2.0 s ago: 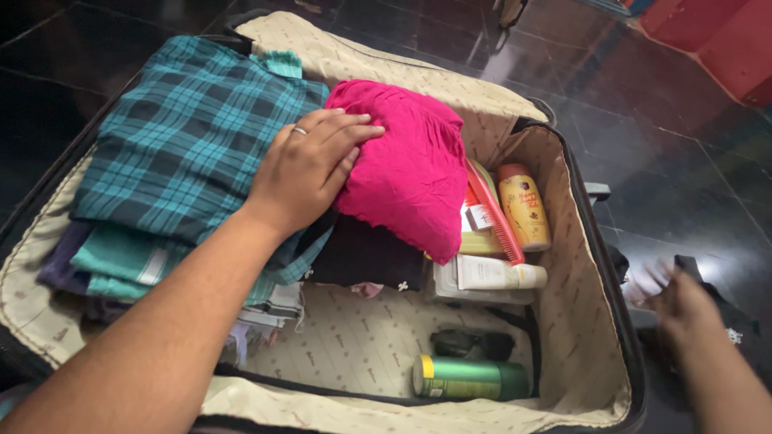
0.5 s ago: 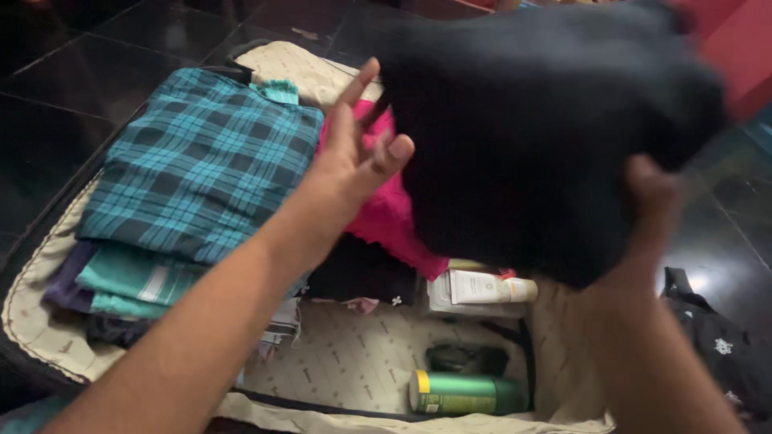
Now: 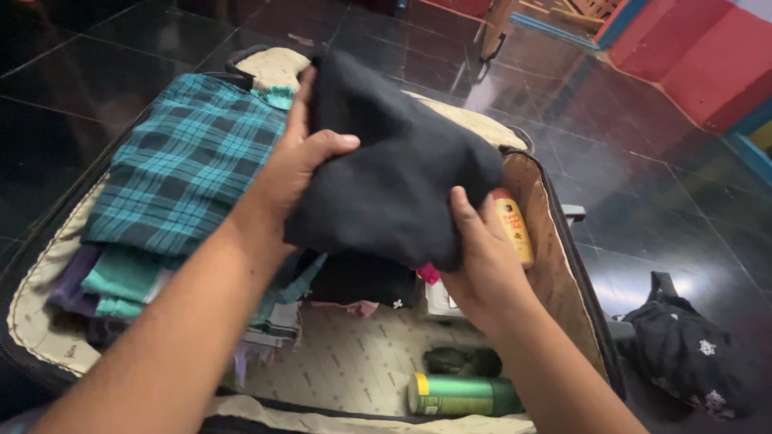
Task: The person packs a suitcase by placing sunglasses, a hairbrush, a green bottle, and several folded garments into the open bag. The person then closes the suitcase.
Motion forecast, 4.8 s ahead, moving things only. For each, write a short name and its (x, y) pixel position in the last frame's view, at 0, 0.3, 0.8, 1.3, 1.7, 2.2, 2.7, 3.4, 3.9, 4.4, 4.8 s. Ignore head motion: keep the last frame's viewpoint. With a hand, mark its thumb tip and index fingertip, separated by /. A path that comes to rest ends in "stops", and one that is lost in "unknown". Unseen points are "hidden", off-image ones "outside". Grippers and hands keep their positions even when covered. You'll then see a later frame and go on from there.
plain black folded garment: (392, 169) (378, 170) (379, 152) (377, 174) (374, 162) (393, 212) (462, 204) (469, 213) (390, 375) (367, 372) (366, 380)
left hand: (348, 138)/(315, 72) (331, 149)/(314, 108) (321, 121)/(331, 95) (345, 139)/(340, 128) (340, 136)/(342, 90) (369, 199)/(395, 139) (383, 191)/(383, 160) (406, 174)/(447, 165) (322, 127)/(353, 187) (379, 160)/(390, 185) (420, 213)/(418, 175)
right hand: (461, 198)/(452, 174) (437, 201)/(451, 171) (449, 195)/(465, 143) (429, 212)/(437, 171) (443, 207)/(459, 150) (464, 220)/(487, 145) (545, 186)/(621, 115) (495, 184)/(520, 127) (388, 335)/(356, 312) (373, 372)/(328, 339) (361, 381)/(325, 348)

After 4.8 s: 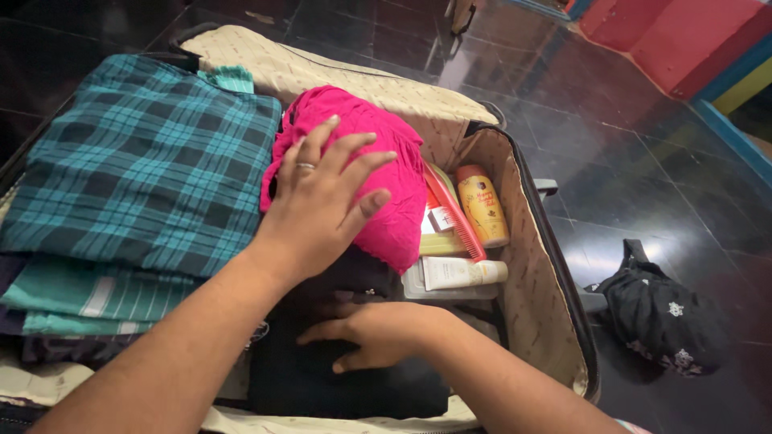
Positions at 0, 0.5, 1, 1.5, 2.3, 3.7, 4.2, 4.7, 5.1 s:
black garment with white embroidery: (661, 316) (661, 316) (650, 306) (655, 307) (599, 262) (569, 62) (329, 163) (395, 162) (453, 197)
left hand: (389, 196)/(386, 154) (365, 196)/(356, 136) (357, 190)/(354, 145) (360, 190)/(357, 147) (362, 191)/(358, 148) (337, 134)/(363, 121) (236, 111)/(255, 95) (350, 190)/(335, 136) (473, 283)/(496, 236)
right hand: (339, 374)/(299, 342) (413, 286)/(367, 254) (641, 269)/(650, 278) (615, 318)/(634, 323) (561, 263)/(568, 245) (657, 116)/(604, 86) (456, 171)/(449, 143) (550, 142)/(468, 115) (510, 167)/(487, 173)

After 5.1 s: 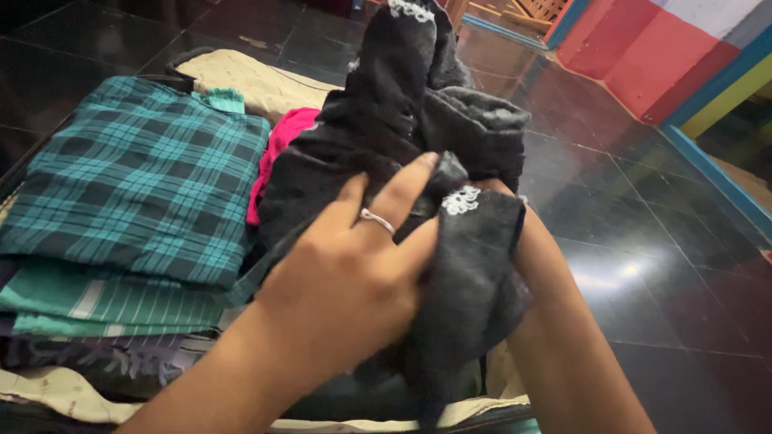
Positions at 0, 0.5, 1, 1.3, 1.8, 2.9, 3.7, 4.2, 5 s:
black garment with white embroidery: (410, 205) (441, 186) (365, 145) (419, 177) (431, 187) (390, 230) (505, 173) (410, 225) (408, 228)
left hand: (420, 279)/(439, 237) (342, 164)/(320, 115) (295, 148)/(309, 123) (382, 230)/(337, 141) (381, 222)/(327, 153) (320, 164)/(361, 159) (309, 145)/(333, 138) (297, 155)/(377, 165) (324, 165)/(346, 144)
right hand: (466, 181)/(447, 186) (482, 157)/(458, 156) (523, 139)/(503, 123) (510, 155)/(456, 162) (538, 142)/(478, 144) (489, 223)/(483, 203) (566, 178)/(587, 136) (485, 228)/(468, 207) (442, 236)/(434, 202)

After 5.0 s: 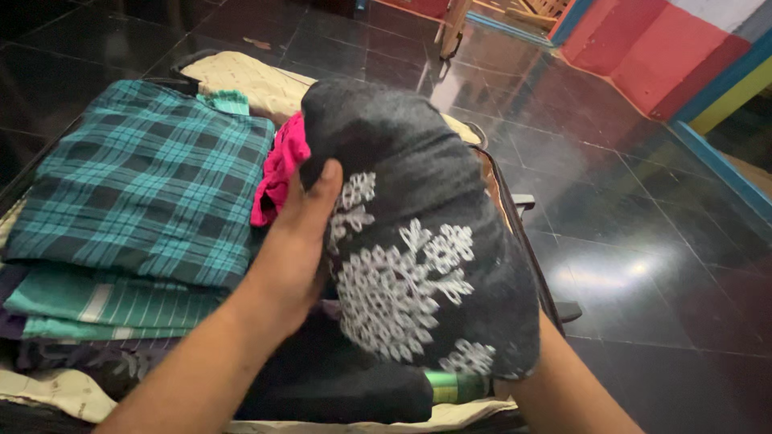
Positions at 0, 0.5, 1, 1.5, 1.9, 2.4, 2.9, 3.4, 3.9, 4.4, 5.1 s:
black garment with white embroidery: (416, 229) (490, 181) (372, 322) (326, 361) (316, 352) (328, 366) (326, 353) stops
bright pink garment: (282, 166) (282, 166) (282, 166) (282, 166) (282, 166) (282, 166) (282, 166) (328, 178) (327, 187) stops
coral pink comb: hidden hidden hidden (423, 228) (423, 228) (423, 228) (423, 228) (423, 228) (408, 208) (418, 211) (421, 199)
small white box: hidden hidden hidden (421, 232) (421, 232) (421, 232) (421, 232) (421, 232) (421, 232) (421, 232) (436, 239)
left hand: (331, 166)/(352, 145) (368, 186)/(379, 167) (287, 314)/(332, 217) (291, 334)/(294, 293) (276, 317)/(270, 288) (301, 347)/(293, 314) (320, 306)/(305, 289) (347, 233)/(342, 168) (323, 242)/(291, 170) (314, 248)/(295, 168) (314, 247)/(298, 169)
right hand: (450, 237)/(441, 202) (485, 206)/(489, 162) (421, 269)/(398, 241) (338, 314)/(309, 286) (334, 314)/(328, 285) (328, 344)/(323, 305) (342, 307)/(338, 289) (378, 262)/(386, 213) (411, 233)/(416, 217) (412, 261)/(415, 239) (424, 230)/(423, 208)

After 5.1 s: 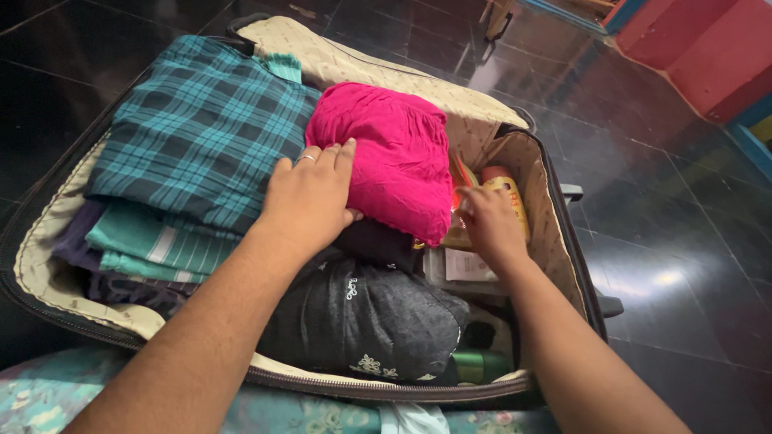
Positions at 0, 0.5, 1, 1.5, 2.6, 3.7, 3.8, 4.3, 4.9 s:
coral pink comb: (466, 181) (466, 204) (466, 204) (466, 204) (465, 196) (483, 207) (482, 206) (475, 196) (475, 196)
small white box: (476, 222) (482, 228) (461, 248) (452, 248) (454, 220) stops
left hand: (355, 219)/(347, 140) (356, 217)/(348, 140) (356, 219)/(350, 141) (357, 222)/(350, 141) (355, 221)/(350, 139) (356, 220)/(350, 139) (357, 219)/(350, 139) (349, 142)/(343, 126) (394, 136)/(389, 99)
right hand: (461, 214)/(461, 191) (482, 209)/(487, 213) (467, 242)/(469, 236) (456, 248)/(459, 237) (460, 236)/(461, 209) (490, 229)/(497, 204) (493, 224)/(498, 200) (452, 193)/(444, 167) (412, 214)/(412, 176)

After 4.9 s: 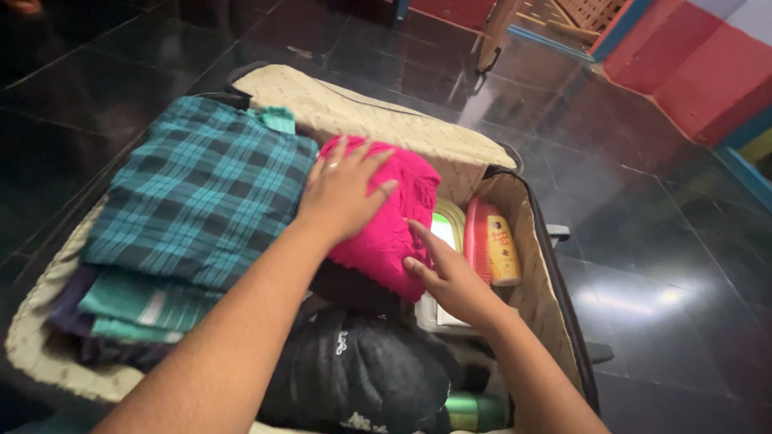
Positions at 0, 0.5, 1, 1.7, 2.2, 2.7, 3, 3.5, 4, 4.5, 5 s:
bright pink garment: (379, 215) (380, 212) (380, 210) (387, 200) (384, 200) (384, 193) (381, 190) hidden hidden hidden hidden
olive suitcase lid with cream lining: (376, 117) (376, 117) (379, 128) (389, 114) (413, 90) (426, 32) (448, 27) (356, 194) (369, 218) (346, 220) (346, 210)
left hand: (390, 185)/(384, 150) (368, 182)/(360, 160) (364, 190)/(362, 168) (361, 176)/(371, 162) (355, 177)/(368, 163) (354, 176)/(363, 155) (239, 121)/(262, 111) (37, 101)/(98, 94) (263, 174)/(215, 94) (309, 253)/(275, 148) (292, 260)/(263, 156)
right hand: (409, 261)/(409, 222) (496, 171)/(497, 156) (509, 159)/(509, 168) (532, 145)/(537, 145) (575, 100)/(560, 105) (570, 109)/(575, 91) (565, 150)/(565, 138) (549, 244)/(544, 211) (521, 222)/(526, 206) (550, 176)/(536, 167) (526, 174)/(516, 171)

